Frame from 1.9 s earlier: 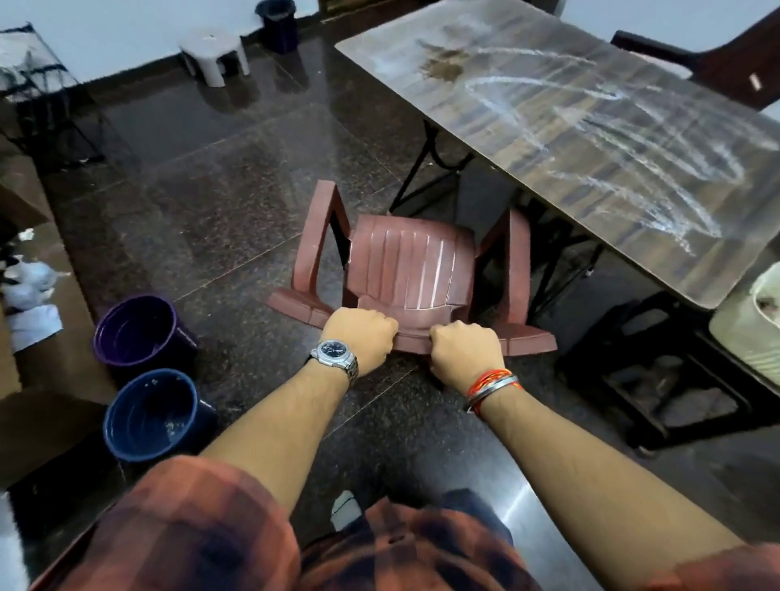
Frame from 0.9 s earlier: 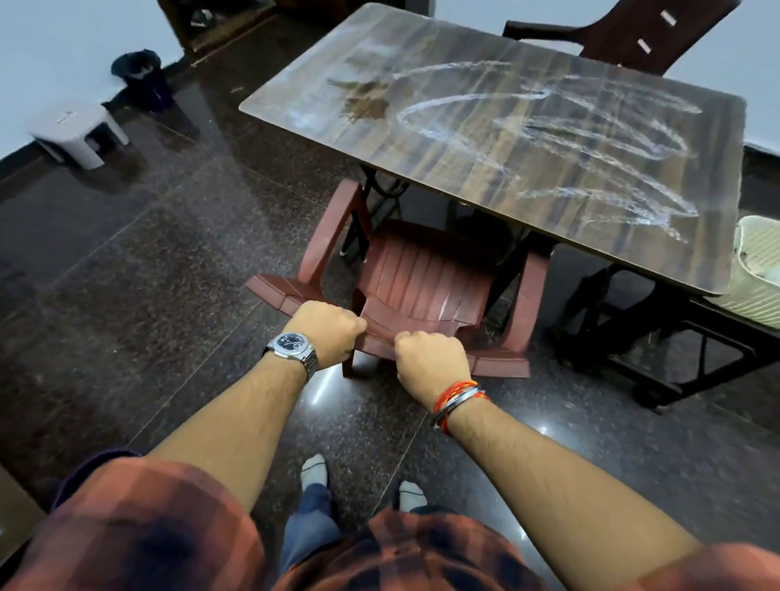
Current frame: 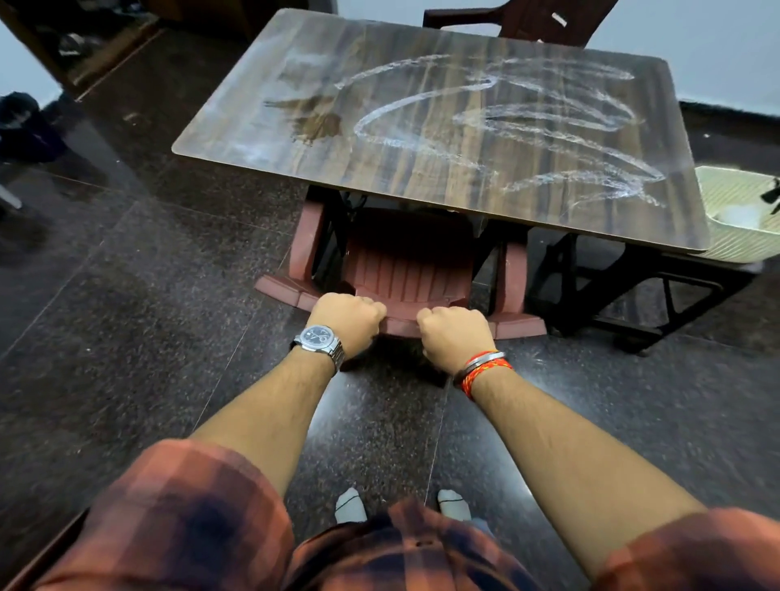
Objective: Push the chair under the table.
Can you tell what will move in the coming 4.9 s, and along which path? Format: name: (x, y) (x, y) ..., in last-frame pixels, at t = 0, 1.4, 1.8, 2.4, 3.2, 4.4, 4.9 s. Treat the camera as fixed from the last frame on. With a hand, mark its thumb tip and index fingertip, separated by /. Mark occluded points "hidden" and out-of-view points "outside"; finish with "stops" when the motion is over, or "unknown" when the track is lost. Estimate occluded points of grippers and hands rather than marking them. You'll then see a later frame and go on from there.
maroon plastic armchair: (406, 283) (436, 192) stops
maroon plastic armchair with white sticker: (542, 21) (542, 21) (542, 21) (542, 21) (542, 21) (542, 21) (522, 39)
left hand: (368, 320)/(368, 313) (206, 250)/(191, 213) (98, 113)/(57, 73) (85, 40)/(85, 36) outside outside outside
right hand: (427, 327)/(426, 319) (245, 246)/(253, 206) (133, 117)/(146, 71) (126, 35)/(136, 18) outside outside outside

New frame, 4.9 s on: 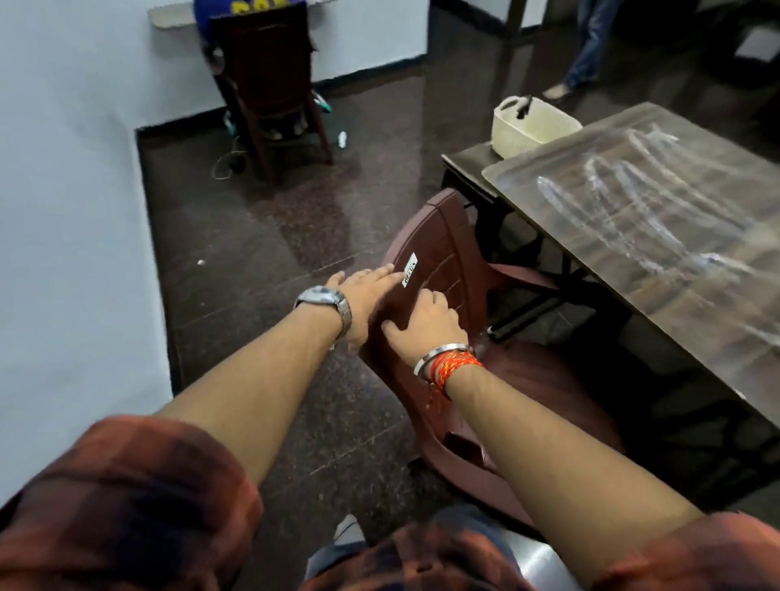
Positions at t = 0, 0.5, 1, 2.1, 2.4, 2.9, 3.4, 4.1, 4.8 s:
maroon plastic armchair with white sticker: (481, 353) (479, 357) (485, 373) (552, 457) (551, 439) (566, 429) (594, 413) (602, 409) (517, 370)
left hand: (355, 339)/(397, 271) (379, 259)/(419, 253) (403, 279)/(414, 270) (440, 425)/(451, 418) (458, 436)/(467, 427) (491, 422)/(496, 414) (530, 402)/(536, 393) (531, 401)/(542, 390) (455, 186)/(459, 172)
right hand: (385, 322)/(419, 302) (364, 288)/(405, 277) (389, 300)/(410, 286) (479, 540)/(491, 522) (515, 545)/(522, 522) (546, 557)/(554, 533) (603, 496)/(605, 483) (574, 470)/(595, 460) (477, 204)/(498, 191)

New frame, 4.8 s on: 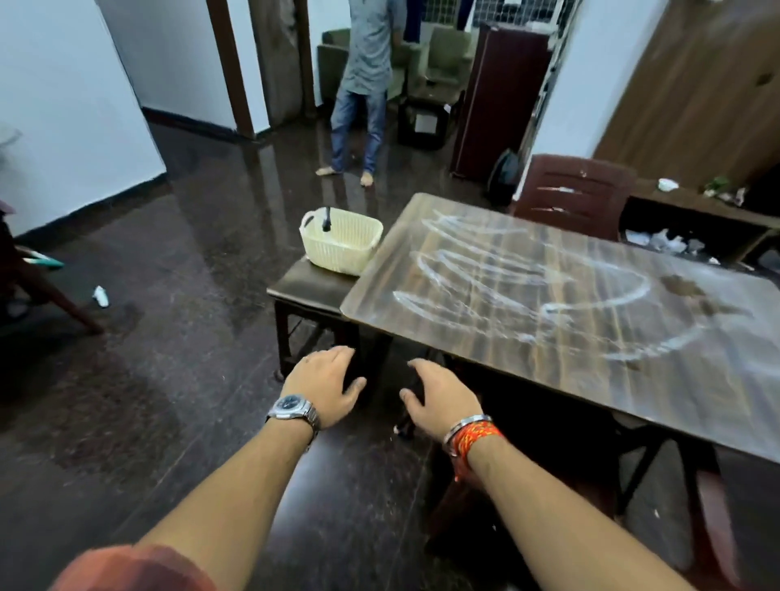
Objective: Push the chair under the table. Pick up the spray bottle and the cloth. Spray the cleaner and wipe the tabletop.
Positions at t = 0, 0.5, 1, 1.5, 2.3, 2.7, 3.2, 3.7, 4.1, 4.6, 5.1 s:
white spray bottle with black nozzle: (327, 223) (327, 223) (327, 223) (327, 223) (328, 218) (343, 206) (384, 234) (398, 244) (399, 239) (422, 245) (441, 251)
red and white checkered cloth: hidden (355, 250) (355, 250) (355, 250) (351, 244) (383, 220) (448, 261) (460, 265) (457, 261) (470, 265) (485, 273)
left hand: (365, 375)/(351, 348) (312, 288)/(304, 255) (311, 242)/(306, 223) (326, 230)/(320, 218) (338, 215)/(333, 215) (372, 186)/(363, 195) (421, 205)/(411, 217) (430, 213)/(423, 225) (429, 206)/(423, 221) (454, 219)/(447, 226) (473, 223)/(467, 232)
right hand: (403, 386)/(410, 357) (328, 290)/(339, 262) (335, 241)/(346, 227) (337, 232)/(347, 227) (349, 233)/(350, 233) (393, 197)/(394, 193) (468, 231)/(470, 228) (475, 233)/(477, 229) (468, 229)/(471, 224) (485, 234)/(488, 230) (502, 240)/(505, 236)

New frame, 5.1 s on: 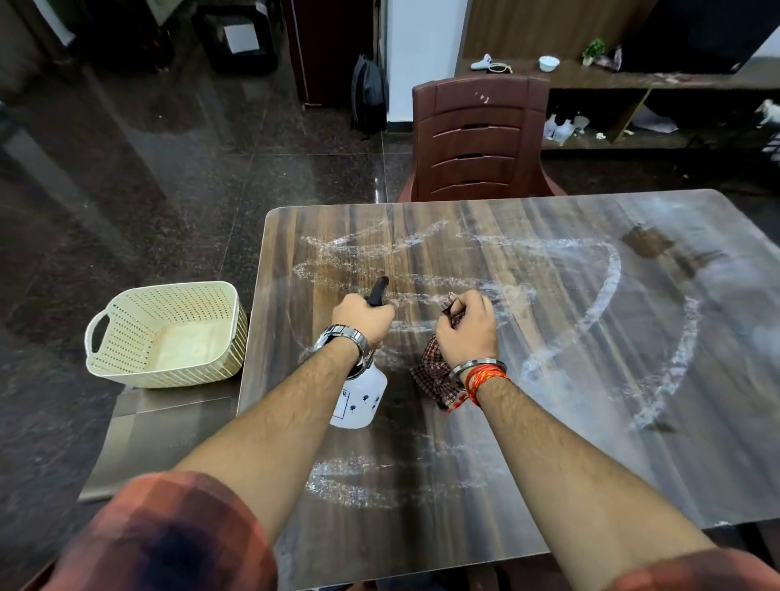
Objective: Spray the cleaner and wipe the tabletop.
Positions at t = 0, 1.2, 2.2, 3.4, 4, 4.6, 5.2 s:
white spray bottle with black nozzle: (358, 388) (334, 469) (328, 428) (306, 399) (257, 322) (272, 287) (268, 295)
red and white checkered cloth: (436, 368) (446, 367) (416, 348) (386, 305) (298, 253) (405, 209) (308, 245)
left hand: (390, 300)/(385, 317) (382, 374)/(368, 394) (363, 336)/(350, 347) (329, 316)/(323, 334) (273, 251)/(268, 265) (274, 225)/(270, 241) (268, 230)/(264, 246)
right hand: (449, 319)/(454, 315) (460, 318)/(464, 313) (429, 320)/(432, 317) (374, 334)/(374, 313) (273, 288)/(271, 272) (383, 210)/(389, 197) (294, 277)/(287, 261)

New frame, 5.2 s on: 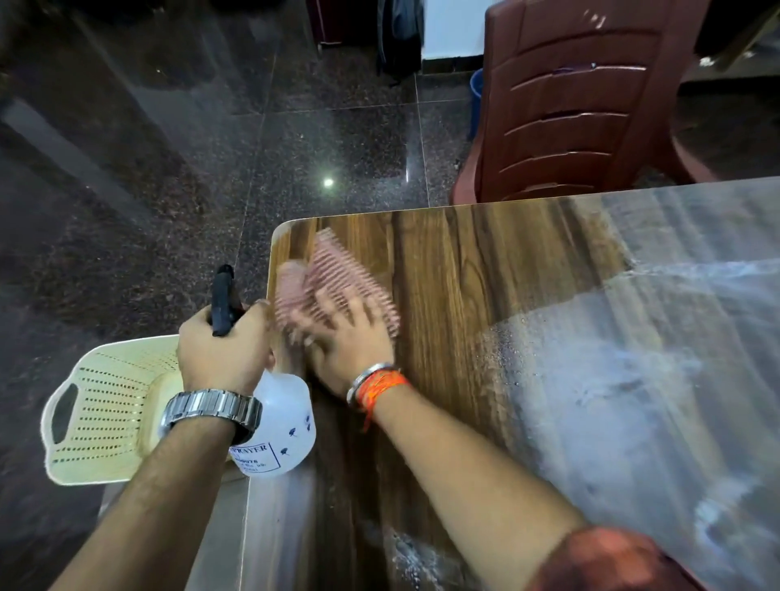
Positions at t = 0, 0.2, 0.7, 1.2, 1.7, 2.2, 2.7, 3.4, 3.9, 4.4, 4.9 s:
white spray bottle with black nozzle: (273, 418) (283, 438) (296, 570) outside outside outside outside outside outside outside outside
red and white checkered cloth: (334, 290) (386, 289) (459, 357) (567, 502) (605, 585) outside outside outside outside (294, 501) (538, 389)
left hand: (267, 300)/(264, 323) (279, 312)/(277, 334) (294, 413)/(298, 431) outside outside outside outside outside outside outside (270, 479)/(267, 501)
right hand: (316, 345)/(304, 316) (369, 330)/(361, 299) (424, 410)/(421, 367) (513, 532)/(526, 483) outside/(562, 556) outside outside outside outside (250, 561)/(247, 507) (501, 408)/(515, 372)

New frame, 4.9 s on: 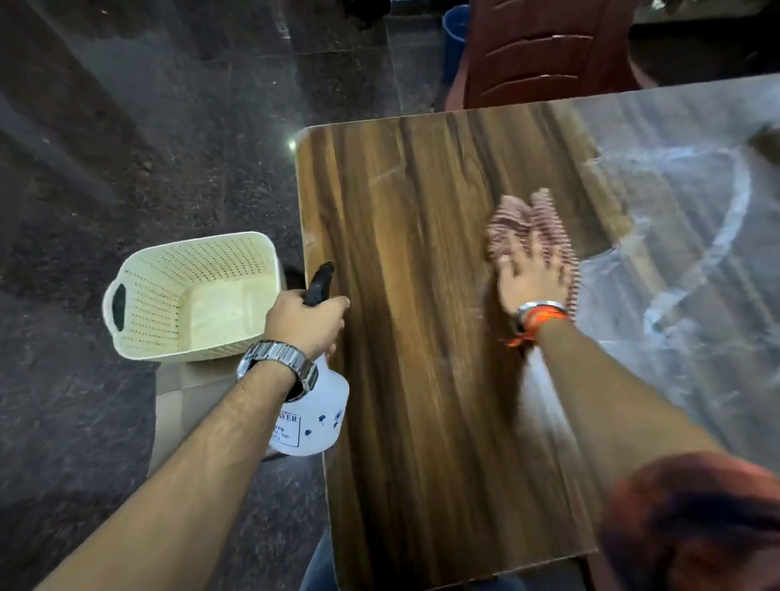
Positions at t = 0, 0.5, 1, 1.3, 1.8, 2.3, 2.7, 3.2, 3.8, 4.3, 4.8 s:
white spray bottle with black nozzle: (308, 406) (413, 475) (417, 585) outside outside outside outside outside outside outside outside
red and white checkered cloth: (533, 241) (505, 350) (680, 413) (410, 501) (566, 540) outside outside outside outside outside outside
left hand: (342, 296)/(340, 315) (445, 357)/(439, 369) (451, 444)/(449, 458) (396, 542)/(393, 558) outside outside outside outside outside outside outside
right hand: (505, 260)/(514, 234) (489, 408)/(469, 370) (629, 425)/(641, 388) (375, 587)/(358, 543) (585, 567)/(561, 533) outside outside outside outside outside outside

